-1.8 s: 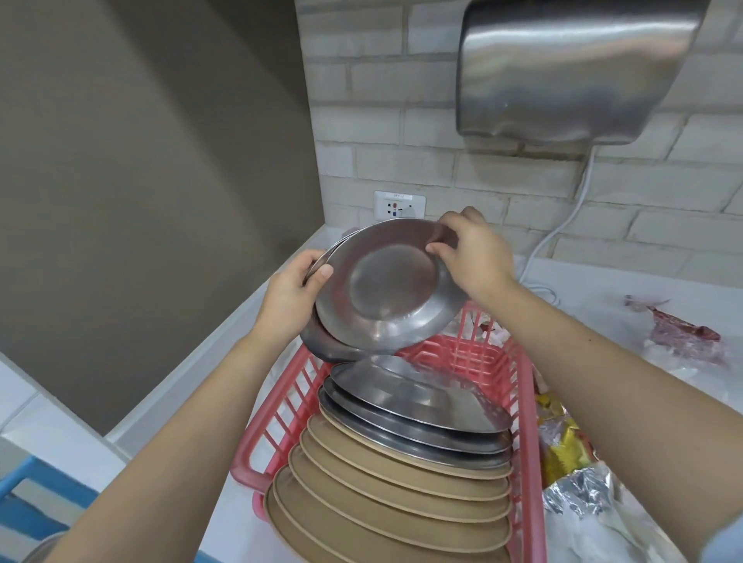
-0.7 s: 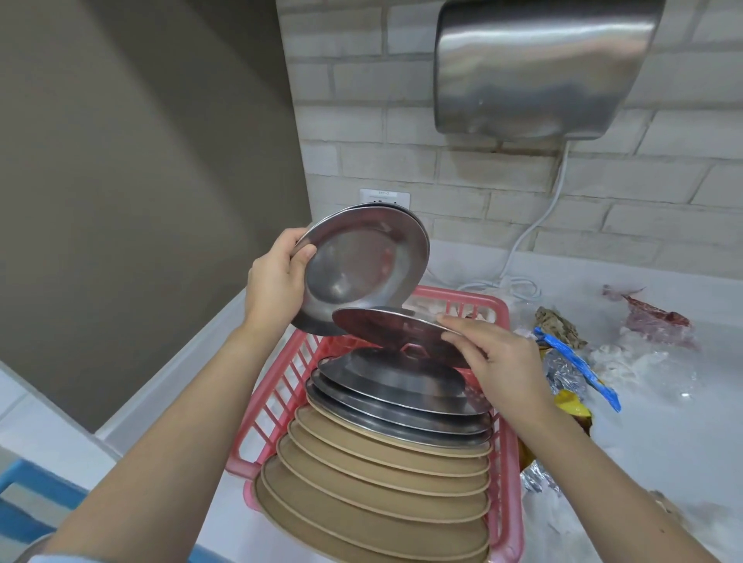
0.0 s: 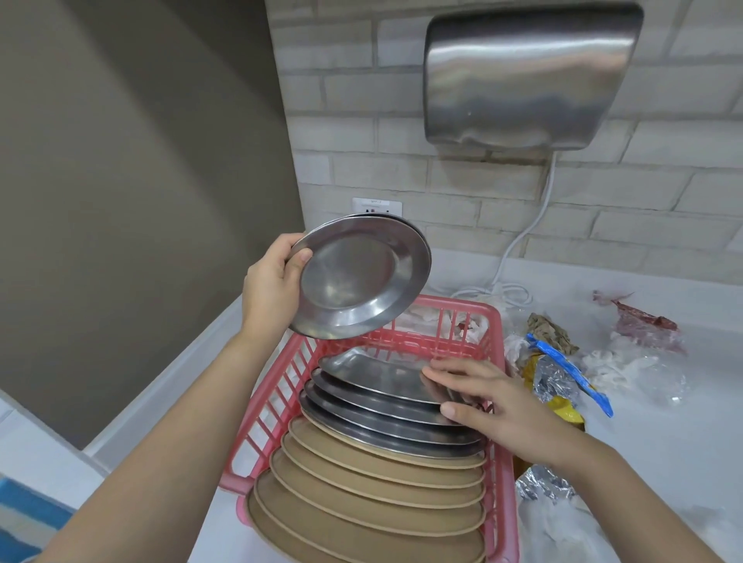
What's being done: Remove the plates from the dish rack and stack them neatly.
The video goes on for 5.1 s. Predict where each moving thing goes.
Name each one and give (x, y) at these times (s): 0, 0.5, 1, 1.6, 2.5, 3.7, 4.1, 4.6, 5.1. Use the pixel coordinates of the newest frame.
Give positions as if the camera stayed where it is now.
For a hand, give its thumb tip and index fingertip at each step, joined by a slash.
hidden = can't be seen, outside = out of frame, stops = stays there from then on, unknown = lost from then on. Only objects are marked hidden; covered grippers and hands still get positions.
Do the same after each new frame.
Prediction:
round steel plate: (358, 275) (368, 275) (383, 273) (395, 271) (405, 332) (400, 373) stops
round steel plate: (374, 216) (389, 220) (394, 223) (453, 235) (437, 267) (398, 323) (401, 332) (404, 352) (405, 353)
left hand: (301, 250)/(312, 240) (313, 247)/(327, 237) (327, 241)/(331, 232) (336, 248)/(335, 237) (354, 317)/(360, 302) (344, 316)/(350, 289) (344, 333)/(358, 316) (330, 330)/(351, 326) (339, 330)/(350, 326)
right hand: (441, 408)/(422, 370) (424, 240)/(425, 212) (433, 244)/(434, 238) (486, 224)/(486, 211) (499, 252)/(499, 240) (455, 325)/(446, 309) (466, 355)/(448, 334) (477, 372)/(450, 354) (477, 380)/(454, 358)

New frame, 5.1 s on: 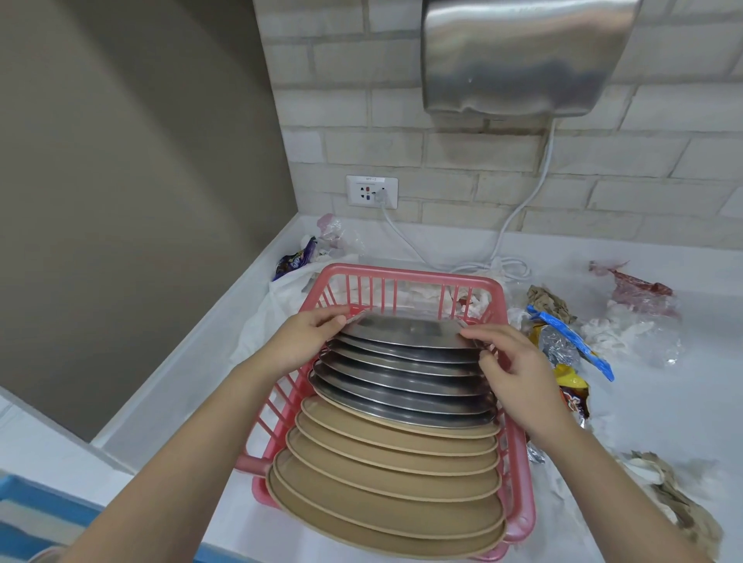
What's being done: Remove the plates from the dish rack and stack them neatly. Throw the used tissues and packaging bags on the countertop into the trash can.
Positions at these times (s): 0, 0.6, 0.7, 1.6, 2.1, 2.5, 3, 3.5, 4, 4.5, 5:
white tissue: (273, 308) (273, 308) (273, 308) (273, 308) (273, 308) (256, 314) (242, 286) (244, 270) (199, 310) outside outside
left hand: (344, 312)/(354, 307) (303, 317)/(305, 306) (302, 317)/(303, 305) (243, 313)/(253, 309) (257, 355)/(250, 317) (248, 299)/(245, 291) (214, 256)/(224, 260) (221, 266)/(230, 255) (195, 282)/(226, 287) (8, 510)/(30, 504) outside
right hand: (484, 353)/(461, 333) (484, 352)/(474, 333) (482, 352)/(476, 334) (379, 273)/(369, 273) (282, 288)/(272, 293) (266, 318)/(254, 279) (248, 261)/(245, 269) (254, 276)/(251, 260) (195, 316)/(194, 310) (58, 491)/(62, 488) outside

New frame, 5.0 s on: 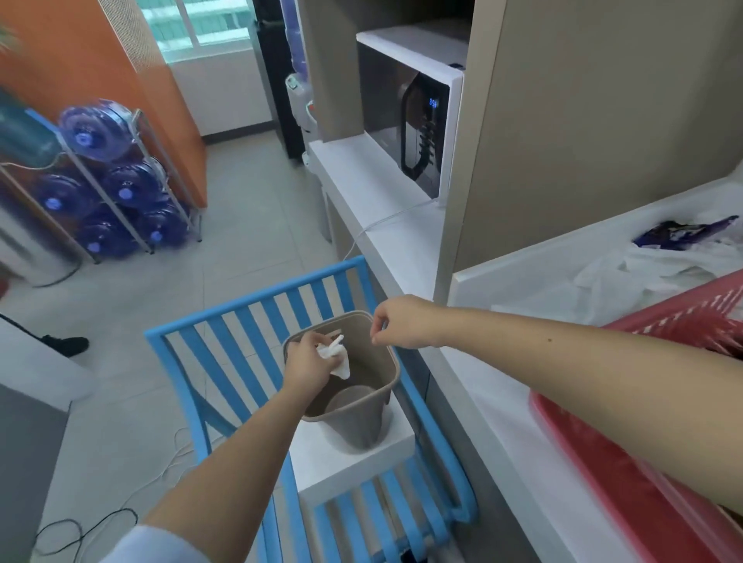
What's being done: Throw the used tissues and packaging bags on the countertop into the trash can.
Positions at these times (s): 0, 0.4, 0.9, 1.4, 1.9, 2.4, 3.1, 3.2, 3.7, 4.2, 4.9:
white tissue: (336, 354) (357, 385) (357, 385) (357, 385) (357, 385) (357, 385) (357, 385) (357, 385) (357, 385) (357, 385) hidden
white tissue: (535, 317) (535, 317) (535, 317) (535, 317) (560, 298) (606, 235) (444, 252) (406, 254) (319, 307) (349, 360) (351, 388)
left hand: (344, 354)/(330, 342) (363, 356)/(351, 351) (489, 293)/(489, 295) (529, 332)/(536, 310) (545, 283)/(542, 284) (629, 205)/(622, 227) (455, 227)/(468, 233) (420, 237)/(433, 242) (305, 322)/(314, 311) (322, 351)/(320, 350) (334, 328)/(333, 330)
right hand: (371, 335)/(371, 337) (420, 315)/(422, 318) (543, 303)/(536, 303) (599, 329)/(583, 321) (593, 284)/(603, 288) (643, 213)/(654, 195) (464, 272)/(461, 252) (441, 254)/(437, 260) (339, 279)/(342, 305) (362, 350)/(357, 344) (358, 338)/(361, 339)

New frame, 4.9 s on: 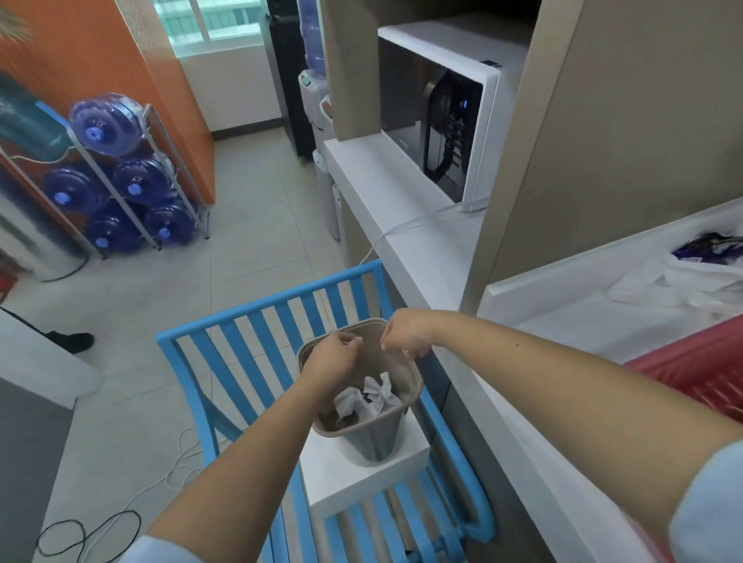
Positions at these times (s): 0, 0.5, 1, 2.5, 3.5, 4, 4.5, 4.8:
white tissue: (668, 287) (668, 287) (668, 287) (714, 266) (695, 244) (556, 295) (404, 307) (347, 322)
left hand: (359, 335)/(356, 337) (505, 261)/(502, 273) (649, 289)/(652, 295) (690, 258)/(657, 275) (716, 206)/(694, 216) (539, 268)/(540, 274) (379, 292)/(356, 288) (312, 298)/(308, 295)
right hand: (386, 348)/(388, 348) (552, 275)/(556, 283) (710, 286)/(720, 285) outside outside/(697, 201) (605, 261)/(608, 260) (435, 306)/(444, 300) (379, 315)/(367, 308)

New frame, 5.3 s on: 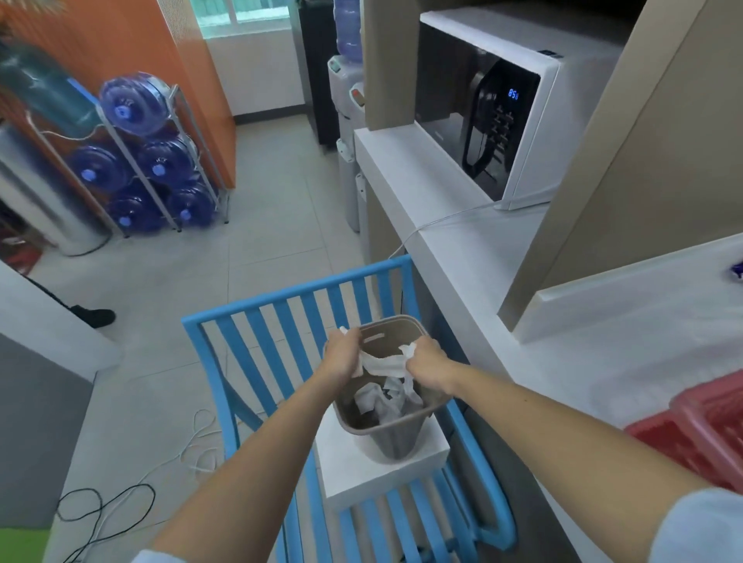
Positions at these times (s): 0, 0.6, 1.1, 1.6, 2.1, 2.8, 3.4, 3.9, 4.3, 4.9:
white tissue: (384, 363) (406, 398) stops
left hand: (356, 336)/(360, 345) (390, 348)/(373, 352) (418, 270)/(427, 298) (675, 271)/(669, 284) outside outside outside outside outside outside
right hand: (407, 362)/(408, 352) (410, 377)/(402, 369) (442, 319)/(455, 323) (703, 256)/(698, 263) outside outside outside outside outside outside

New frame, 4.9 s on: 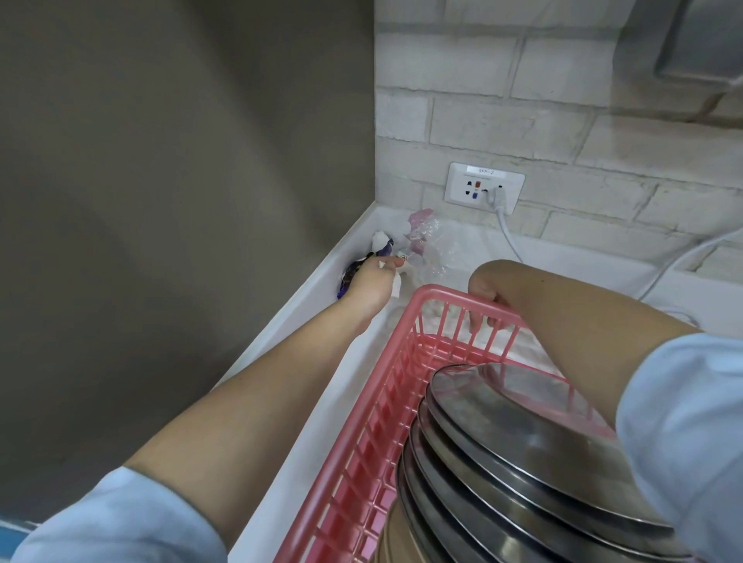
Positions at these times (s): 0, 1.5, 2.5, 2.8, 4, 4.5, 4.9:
white tissue: (394, 281) (206, 435) outside outside hidden hidden hidden
purple snack wrapper: (360, 269) (360, 269) (360, 269) (360, 269) hidden (368, 269) (381, 254)
left hand: (387, 263)/(401, 261) (171, 428)/(201, 423) outside outside (264, 404)/(274, 397) (348, 299)/(352, 286) (375, 281)/(374, 265)
right hand: (482, 331)/(489, 331) (192, 442)/(190, 421) outside outside (268, 360)/(274, 363) (408, 256)/(410, 257) (433, 274)/(440, 268)

